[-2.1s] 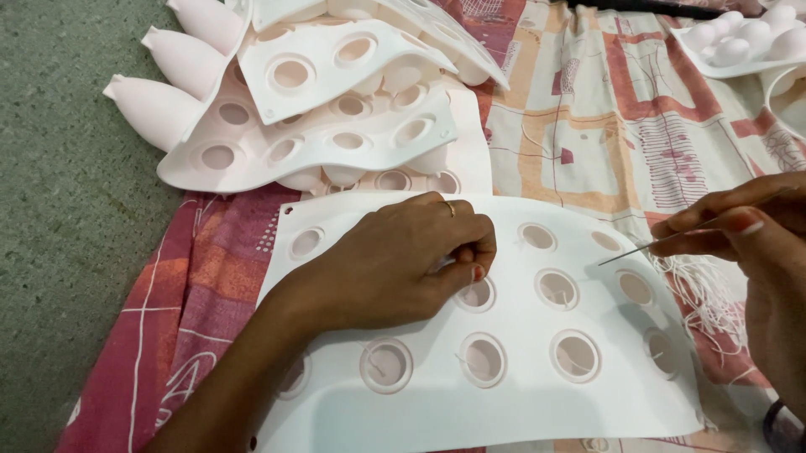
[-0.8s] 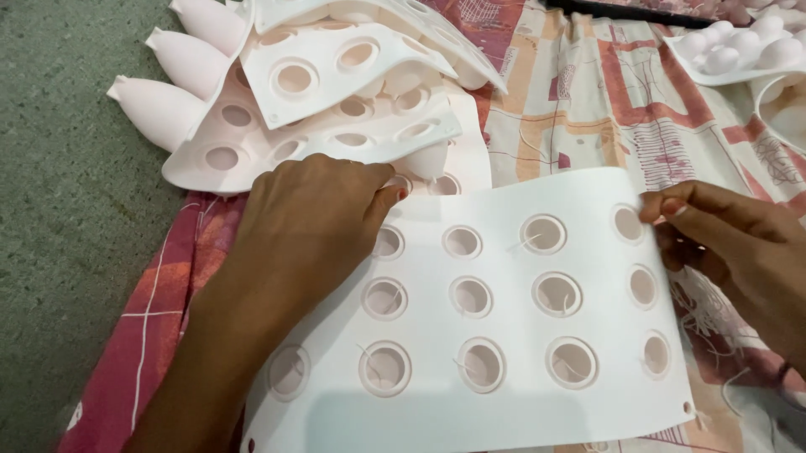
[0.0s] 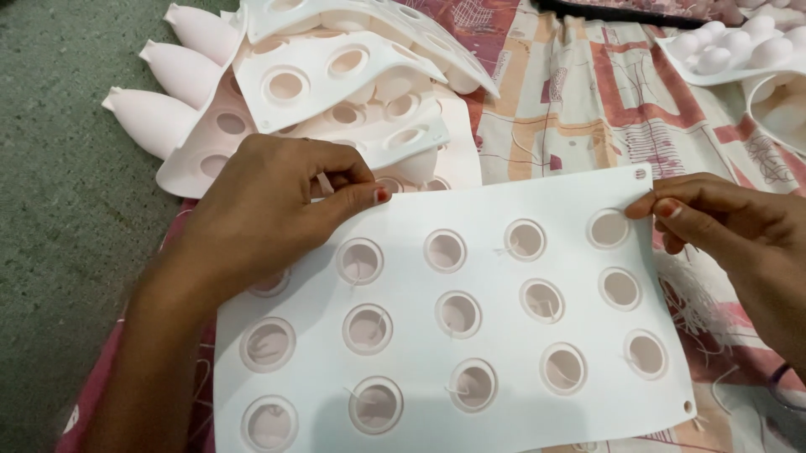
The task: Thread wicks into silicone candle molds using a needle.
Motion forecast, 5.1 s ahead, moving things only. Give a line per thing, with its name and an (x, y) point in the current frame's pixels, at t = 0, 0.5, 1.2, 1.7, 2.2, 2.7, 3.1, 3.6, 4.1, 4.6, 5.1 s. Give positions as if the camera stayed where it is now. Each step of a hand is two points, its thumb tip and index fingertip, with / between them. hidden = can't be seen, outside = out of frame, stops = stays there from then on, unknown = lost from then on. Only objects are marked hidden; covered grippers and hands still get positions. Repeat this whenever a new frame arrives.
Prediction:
white 15-cavity silicone mold: (458, 315) (463, 315) (466, 308) (458, 308) (406, 210) (372, 199) (375, 216) stops
long metal needle: hidden hidden (647, 193) (641, 193) hidden hidden hidden hidden (597, 176) (559, 294) (546, 318)
bundle of white wicks: (686, 315) (686, 315) (686, 315) (686, 315) (686, 315) (686, 315) (686, 315) (686, 315) (683, 301) (657, 298) (648, 304)
left hand: (376, 196)/(370, 188) (376, 193)/(349, 204) (337, 202)/(327, 186) (278, 290)/(240, 247) unknown
right hand: (664, 208)/(635, 215) (672, 202)/(641, 209) (663, 206)/(634, 214) (662, 206)/(632, 210) (666, 231)/(641, 250) (603, 259)/(583, 277) (642, 216)/(618, 224) (648, 217)/(626, 237) (642, 287)/(639, 258) (662, 285)/(649, 270) (640, 287)/(631, 273)

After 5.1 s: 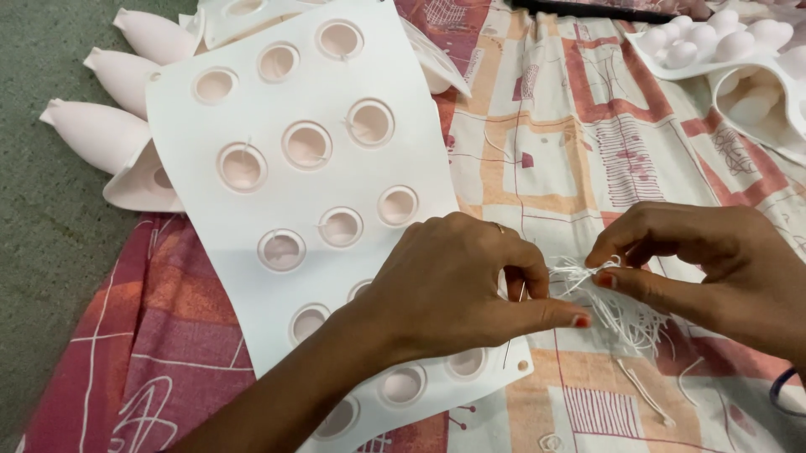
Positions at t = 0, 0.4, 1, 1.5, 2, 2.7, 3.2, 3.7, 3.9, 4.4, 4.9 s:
long metal needle: (515, 321) (506, 313) (505, 327) (510, 320) (434, 294) (450, 345) (443, 317) stops
bundle of white wicks: (617, 302) (624, 293) hidden hidden hidden (632, 254) stops
single white wick: hidden (567, 266) (550, 288) (553, 273) (589, 310) (573, 382) (496, 341) stops
left hand: (570, 324)/(523, 308) (544, 285)/(542, 282) (538, 290)/(532, 288) (537, 277)/(528, 287) (416, 326)/(444, 286) (430, 356)/(439, 338) (429, 340)/(432, 317) (428, 341)/(433, 317) stops
right hand: (611, 285)/(602, 271) (616, 265)/(605, 242) (568, 310)/(552, 256) (575, 279)/(557, 267) (580, 274)/(571, 274) (588, 339)/(562, 340) (495, 302)/(476, 298) (491, 308)/(472, 310) stops

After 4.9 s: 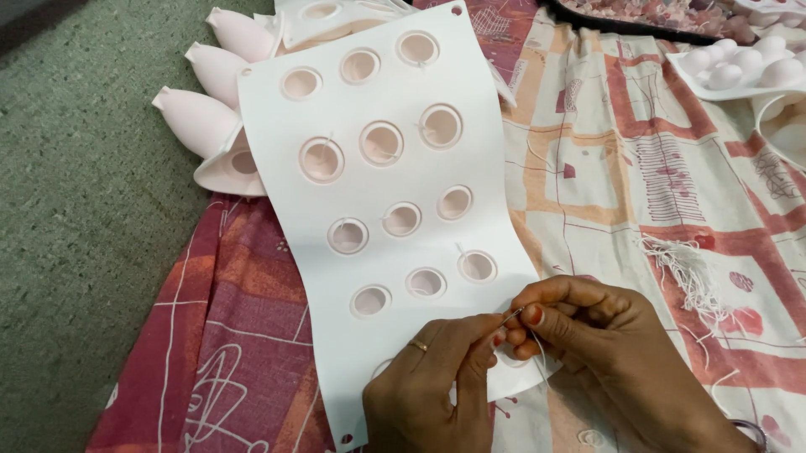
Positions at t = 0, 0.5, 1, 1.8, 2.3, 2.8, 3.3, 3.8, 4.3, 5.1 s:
long metal needle: (502, 322) (503, 321) (508, 322) (600, 245) (680, 226) (605, 295) (591, 309) (537, 305) (545, 299) (561, 287)
single white wick: (539, 347) (539, 345) (538, 345) (642, 277) (729, 265) (667, 339) (646, 378) (578, 336) (556, 354) (564, 326)
left hand: (487, 339)/(495, 317) (488, 337)/(495, 319) (490, 336)/(496, 325) (476, 343)/(462, 312) (507, 308)/(500, 288) (475, 261)/(474, 264) (477, 269)/(477, 273) (490, 275)/(484, 258) (487, 262)/(499, 248) (562, 266)/(549, 219)
right hand: (536, 310)/(516, 310) (538, 312)/(517, 307) (541, 307)/(522, 307) (672, 237)/(645, 236) (770, 228)/(759, 219) (706, 299)/(722, 293) (668, 324)/(686, 310) (579, 323)/(582, 309) (572, 335)/(576, 326) (573, 327)/(576, 305)

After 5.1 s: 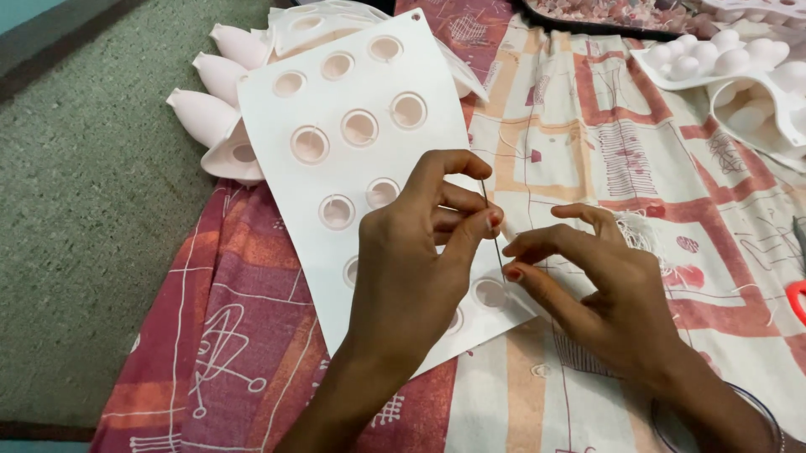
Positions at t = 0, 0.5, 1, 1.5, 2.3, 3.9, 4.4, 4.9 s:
long metal needle: (492, 229) (435, 212) (442, 246) (443, 247) (444, 246) (449, 243) (447, 247) (476, 253)
single white wick: (508, 271) (495, 284) (490, 285) (483, 277) (496, 279) stops
left hand: (491, 211)/(481, 174) (427, 221)/(429, 183) (430, 255)/(443, 222) (432, 254)/(444, 224) (435, 254)/(444, 226) (437, 255)/(447, 229) (436, 253)/(446, 231) (461, 256)/(467, 228)
right hand: (518, 272)/(520, 254) (514, 293)/(503, 275) (520, 305)/(497, 286) (528, 314)/(499, 285) (526, 303)/(513, 276) unknown

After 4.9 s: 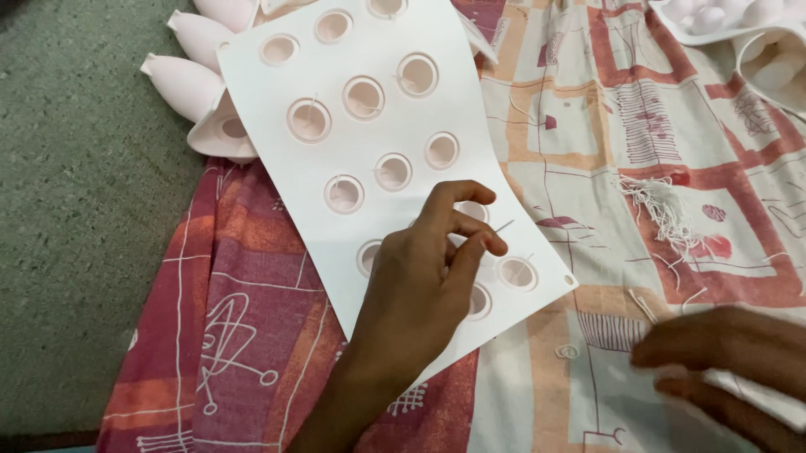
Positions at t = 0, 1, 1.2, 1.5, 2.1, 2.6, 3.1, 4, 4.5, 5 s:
long metal needle: (494, 233) (480, 149) (475, 116) (511, 166) (504, 201) (499, 197) (498, 194) (512, 200) (520, 212) (519, 209)
bundle of white wicks: (660, 209) (660, 209) (660, 209) (600, 223) (591, 228) (592, 229) hidden hidden hidden hidden
single white wick: hidden hidden hidden hidden hidden (535, 211) (519, 231) (552, 243) (562, 235) (543, 239)
left hand: (476, 237)/(481, 204) (479, 130)/(494, 135) (468, 123)/(492, 139) (514, 165)/(523, 178) (524, 219)/(521, 215) (510, 211)/(518, 208) (509, 203)/(511, 205) (523, 201)/(521, 219) (516, 220)/(523, 221) (518, 214)/(529, 211)
right hand: (664, 353)/(636, 323) (575, 196)/(565, 181) (645, 191)/(650, 154) (601, 235)/(592, 206) (571, 234)/(558, 210) (584, 224)/(574, 204) (616, 172)/(594, 142) (560, 222)/(545, 213) (581, 200)/(563, 201) (564, 218)/(546, 204)

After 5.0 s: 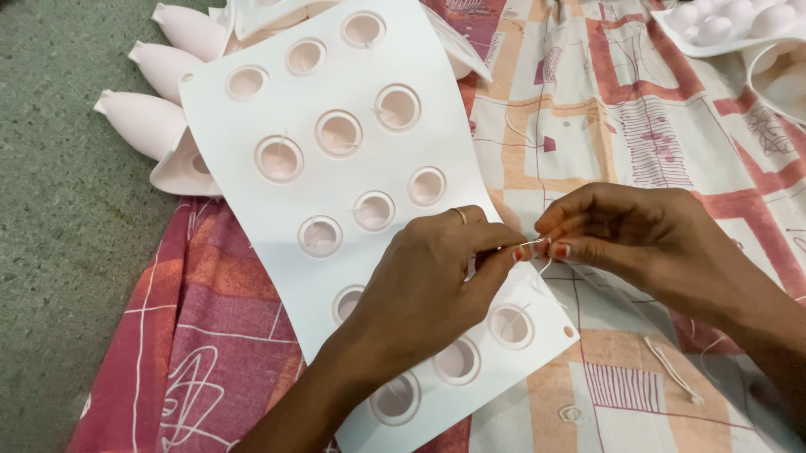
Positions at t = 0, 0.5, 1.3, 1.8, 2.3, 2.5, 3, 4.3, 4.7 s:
white 15-cavity silicone mold: (373, 210) (373, 210) (373, 210) (373, 210) (373, 210) (373, 210) (373, 210) hidden (438, 177)
long metal needle: (514, 247) (517, 250) (520, 249) (517, 251) (516, 252) (517, 251) (524, 245) (590, 178) (600, 189)
single white wick: (543, 271) (539, 272) (541, 274) (539, 274) (533, 279) (535, 276) (555, 266) (657, 192) (670, 194)
left hand: (512, 253)/(525, 248) (511, 255)/(522, 250) (514, 256)/(525, 259) (513, 257)/(519, 264) (510, 259)/(519, 265) (513, 259)/(515, 266) (525, 260)/(519, 255) unknown
right hand: (565, 249)/(545, 233) (556, 253)/(548, 236) (558, 252)/(550, 232) (557, 254)/(547, 232) (556, 259)/(539, 243) (556, 254)/(544, 241) (575, 247)/(564, 233) (676, 170)/(671, 162) (680, 178)/(688, 168)

